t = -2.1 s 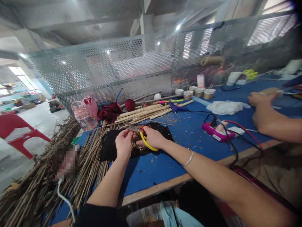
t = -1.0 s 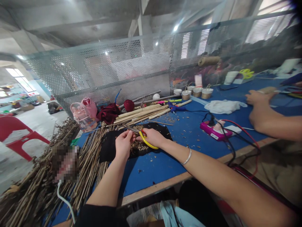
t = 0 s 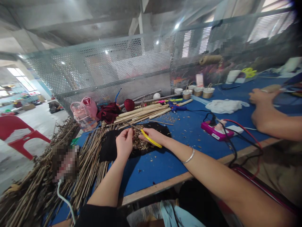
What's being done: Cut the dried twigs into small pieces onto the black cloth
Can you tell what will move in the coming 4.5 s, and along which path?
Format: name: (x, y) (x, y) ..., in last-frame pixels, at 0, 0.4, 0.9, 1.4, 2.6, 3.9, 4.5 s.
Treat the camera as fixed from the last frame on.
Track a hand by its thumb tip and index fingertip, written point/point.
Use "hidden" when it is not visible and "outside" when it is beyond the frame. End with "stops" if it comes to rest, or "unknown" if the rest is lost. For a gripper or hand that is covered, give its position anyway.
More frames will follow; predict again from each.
yellow-handled scissors: (143, 132) (142, 131) (140, 133) (141, 133) (140, 134) (157, 120) (162, 117)
left hand: (132, 129)/(134, 130) (133, 131)/(135, 134) (131, 132)/(134, 137) (131, 132)/(133, 138) (129, 131)/(134, 133) (138, 133)/(137, 142) (153, 149)/(154, 148)
right hand: (138, 138)/(143, 138) (138, 139)/(143, 139) (137, 145)/(141, 134) (136, 141)/(144, 137) (135, 144)/(141, 136) (163, 123)/(161, 121) (166, 122)/(165, 120)

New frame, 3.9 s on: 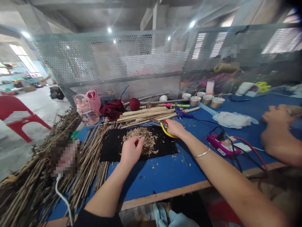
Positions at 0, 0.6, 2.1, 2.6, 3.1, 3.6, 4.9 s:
yellow-handled scissors: (162, 124) (168, 122) (167, 121) (167, 121) (161, 125) (153, 134) (149, 143)
dried twig: hidden hidden hidden hidden hidden (148, 150) (151, 155)
left hand: (144, 139)/(141, 148) (158, 157)/(158, 156) (159, 153)/(158, 150) (117, 131)/(115, 133) (116, 133)/(111, 132) (145, 135)/(145, 135) (148, 142)/(146, 145)
right hand: (168, 129)/(166, 127) (171, 128)/(170, 125) (169, 127)/(170, 124) (167, 125)/(168, 123) (159, 132)/(159, 127) (147, 143)/(149, 138) (145, 153)/(152, 149)

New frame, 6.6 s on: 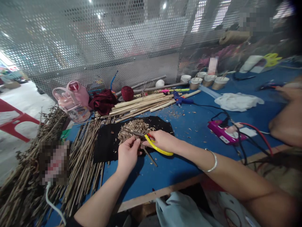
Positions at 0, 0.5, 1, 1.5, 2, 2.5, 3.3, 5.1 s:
yellow-handled scissors: (146, 137) (148, 134) (147, 134) (147, 136) (146, 136) (146, 133) (143, 132) (148, 127)
dried twig: (147, 153) (143, 151) (143, 152) (145, 151) (144, 151) (141, 150) (134, 147) hidden
left hand: (142, 139)/(143, 140) (139, 137)/(140, 134) (142, 138)/(142, 135) (143, 138)/(142, 139) (141, 138)/(142, 138) (138, 136)/(139, 134) (133, 134)/(137, 137) unknown
right hand: (143, 145)/(151, 143) (144, 142)/(154, 142) (144, 144)/(152, 141) (146, 153)/(149, 138) (142, 145)/(150, 140) (143, 141)/(150, 139) (139, 149)/(142, 131) (142, 134)/(148, 133)

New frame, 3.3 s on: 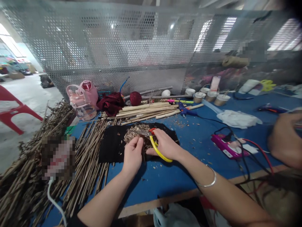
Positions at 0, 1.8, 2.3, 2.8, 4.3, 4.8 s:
yellow-handled scissors: (151, 137) (155, 133) (154, 134) (153, 125) (148, 140) (149, 139)
right hand: (146, 153)/(150, 135) (149, 139)/(155, 139) (148, 140)/(153, 140) (148, 134)/(152, 133) (142, 153)/(150, 144) (145, 154)/(150, 140)

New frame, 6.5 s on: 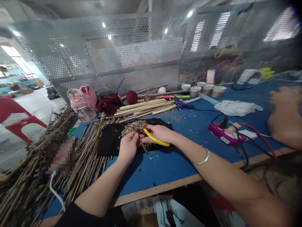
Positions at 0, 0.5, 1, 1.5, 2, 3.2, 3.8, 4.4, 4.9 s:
dried twig: (142, 144) (138, 139) (139, 139) (142, 143) (139, 139) (137, 137) (137, 135) (137, 134) (136, 132)
left hand: (142, 132)/(143, 134) (140, 133)/(143, 133) (140, 133)/(143, 134) (140, 133)/(144, 135) (139, 132)/(140, 134) (137, 130)/(138, 128) (138, 130)/(139, 129) (137, 130)/(138, 130) (136, 130)/(134, 130)

